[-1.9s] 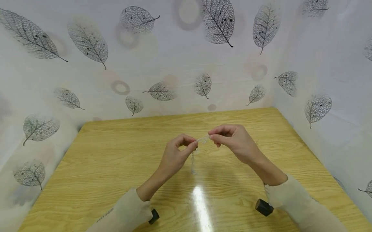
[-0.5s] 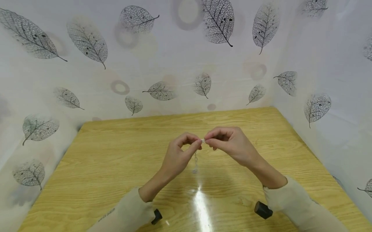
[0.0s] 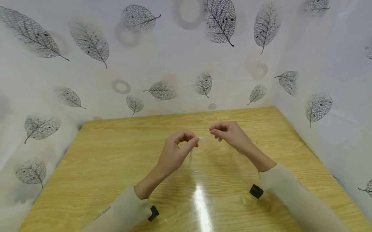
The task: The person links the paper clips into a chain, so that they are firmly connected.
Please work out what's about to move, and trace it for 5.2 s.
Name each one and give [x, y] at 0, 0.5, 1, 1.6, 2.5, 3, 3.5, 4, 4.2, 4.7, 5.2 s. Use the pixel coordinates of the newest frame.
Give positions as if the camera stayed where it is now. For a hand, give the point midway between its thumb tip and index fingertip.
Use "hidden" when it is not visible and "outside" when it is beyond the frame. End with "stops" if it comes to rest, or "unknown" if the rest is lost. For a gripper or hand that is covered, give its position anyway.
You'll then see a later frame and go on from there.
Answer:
paper clip chain: [191, 157] [189, 156] [189, 154] [189, 152] [188, 146] [189, 147] [190, 149] stops
silver paper clip: [206, 142] [206, 142] [206, 142] [207, 140] [212, 130] [210, 127] [206, 130] [205, 132] stops
left hand: [198, 141] [196, 140] [196, 137] [196, 133] [194, 128] [197, 130] [199, 133] stops
right hand: [210, 131] [208, 138] [206, 139] [207, 141] [215, 130] [214, 128] [210, 128] [209, 132] [209, 132] [209, 134] [207, 136]

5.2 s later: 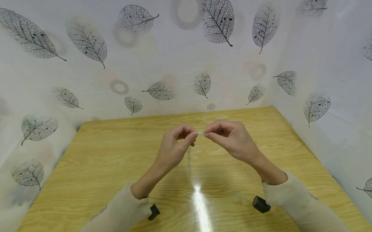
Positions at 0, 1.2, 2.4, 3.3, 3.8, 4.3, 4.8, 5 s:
paper clip chain: [189, 153] [192, 155] [191, 155] [189, 151] [194, 151] [202, 152] [194, 156] [194, 155]
silver paper clip: [202, 134] [205, 137] [204, 136] [208, 131] [209, 126] [206, 129] stops
left hand: [197, 136] [199, 140] [199, 139] [197, 135] [202, 137] [205, 131] [204, 134] [203, 134]
right hand: [206, 136] [210, 138] [209, 138] [213, 133] [214, 126] [211, 129] stops

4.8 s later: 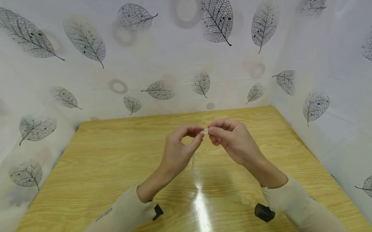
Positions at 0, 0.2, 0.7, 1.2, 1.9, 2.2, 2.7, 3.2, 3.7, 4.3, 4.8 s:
paper clip chain: [194, 155] [193, 155] [188, 152] [186, 150] [182, 148] [182, 149] [182, 148] [183, 148] [183, 149] [186, 150] [186, 148]
silver paper clip: [205, 131] [205, 131] [201, 130] [194, 126] [191, 122] [191, 124] [195, 126] stops
silver paper clip: [196, 149] [196, 149] [196, 149] [196, 149] [196, 150] [197, 147] [204, 128] [204, 127] [199, 127] [203, 126] [205, 124]
left hand: [203, 134] [202, 134] [197, 133] [191, 130] [188, 126] [189, 128] [190, 129] [192, 128] [194, 128] [195, 131] [193, 129]
right hand: [209, 130] [208, 130] [204, 133] [199, 145] [196, 150] [197, 146] [207, 130] [207, 128] [202, 127] [205, 128] [208, 125]

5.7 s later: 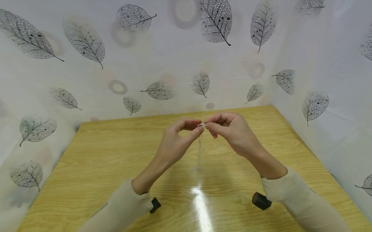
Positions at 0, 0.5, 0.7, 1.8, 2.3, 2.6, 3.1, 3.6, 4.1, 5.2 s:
paper clip chain: [199, 147] [194, 149] [194, 149] [192, 135] [191, 134] [189, 134] [188, 132] [183, 135] [179, 138] [188, 155]
silver paper clip: [202, 125] [203, 126] [203, 127] [201, 105] [200, 102] [198, 102] [193, 101] [175, 100] [163, 105] [173, 122]
left hand: [202, 126] [201, 130] [200, 130] [198, 108] [197, 105] [196, 105] [190, 104] [172, 105] [161, 109] [171, 126]
right hand: [205, 126] [205, 127] [205, 128] [199, 154] [192, 159] [189, 163] [188, 166] [200, 161] [211, 150] [213, 146]

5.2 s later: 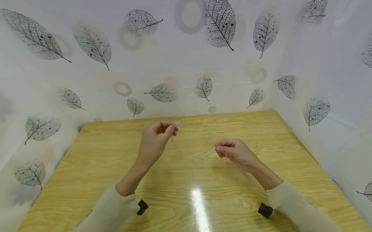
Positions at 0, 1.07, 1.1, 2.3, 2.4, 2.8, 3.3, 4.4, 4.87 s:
paper clip chain: [191, 156] [197, 162] [197, 162] [197, 158] [197, 159] [197, 159] [197, 156] [198, 150] [197, 147]
silver paper clip: [177, 123] [190, 134] [190, 134] [199, 138] [199, 138] [199, 139] [197, 136] [197, 132] [196, 132]
left hand: [175, 127] [187, 137] [187, 137] [195, 140] [195, 141] [195, 141] [193, 138] [193, 133] [192, 133]
right hand: [216, 148] [213, 144] [213, 143] [203, 137] [203, 137] [202, 138] [204, 138] [205, 133] [202, 132]

